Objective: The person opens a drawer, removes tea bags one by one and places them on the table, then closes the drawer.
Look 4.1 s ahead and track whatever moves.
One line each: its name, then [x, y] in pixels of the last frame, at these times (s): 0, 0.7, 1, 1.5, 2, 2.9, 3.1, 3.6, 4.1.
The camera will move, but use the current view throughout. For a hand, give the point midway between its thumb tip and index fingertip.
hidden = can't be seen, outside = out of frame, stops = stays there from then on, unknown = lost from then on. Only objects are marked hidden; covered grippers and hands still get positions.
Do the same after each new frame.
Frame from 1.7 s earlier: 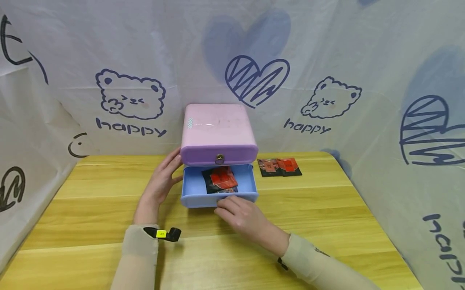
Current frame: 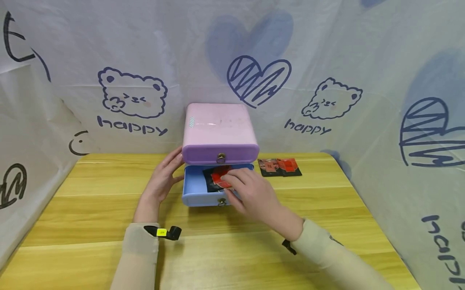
red and black tea bag: [220, 177] [218, 178] [217, 177] [214, 177] [213, 177] [211, 177] [210, 177] [209, 177] [214, 169]
right hand: [222, 182] [216, 178] [216, 182] [214, 184] [215, 186] [216, 180] [216, 178] [213, 174] [213, 169]

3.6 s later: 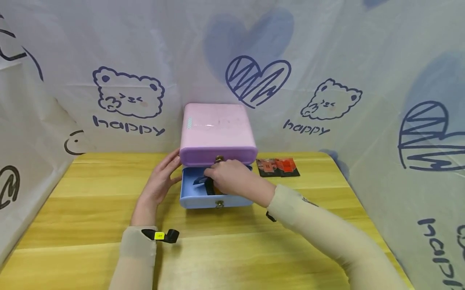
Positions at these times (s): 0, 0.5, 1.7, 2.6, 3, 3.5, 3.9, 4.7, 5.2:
red and black tea bag: [206, 180] [212, 173] [248, 175] [281, 178] [292, 180] [297, 183] [299, 185] stops
right hand: [211, 176] [211, 172] [245, 174] [279, 180] [289, 182] [296, 185] stops

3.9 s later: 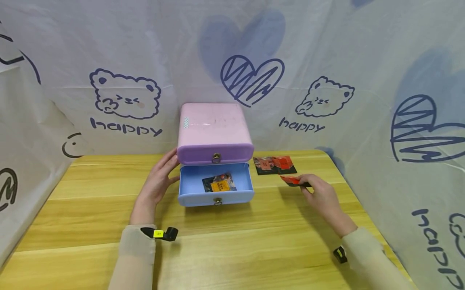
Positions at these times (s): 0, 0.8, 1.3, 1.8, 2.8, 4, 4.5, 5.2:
right hand: [295, 183] [295, 185] [294, 183] [291, 184] [286, 187] [286, 183] [279, 177] [260, 177]

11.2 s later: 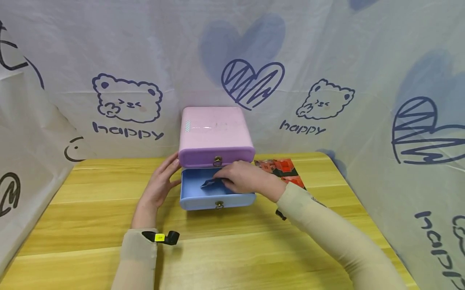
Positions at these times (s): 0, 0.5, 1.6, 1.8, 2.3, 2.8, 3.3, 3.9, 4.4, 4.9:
yellow and black tea bag: [215, 182] [220, 181] [231, 175] [234, 174] [244, 173] [257, 170] [266, 170] [272, 172] [275, 176] [277, 181]
right hand: [217, 179] [220, 178] [231, 173] [235, 173] [243, 172] [256, 171] [268, 172] [278, 176] [283, 178] [282, 182]

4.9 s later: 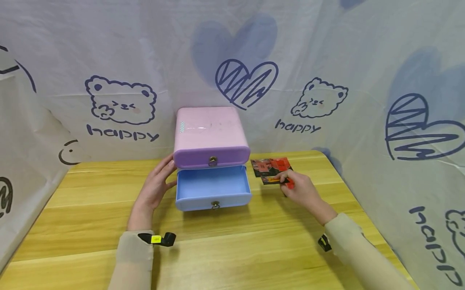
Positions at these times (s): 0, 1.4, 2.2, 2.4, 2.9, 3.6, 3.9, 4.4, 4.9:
yellow and black tea bag: [273, 180] [269, 188] stops
right hand: [278, 181] [268, 189] [267, 194] stops

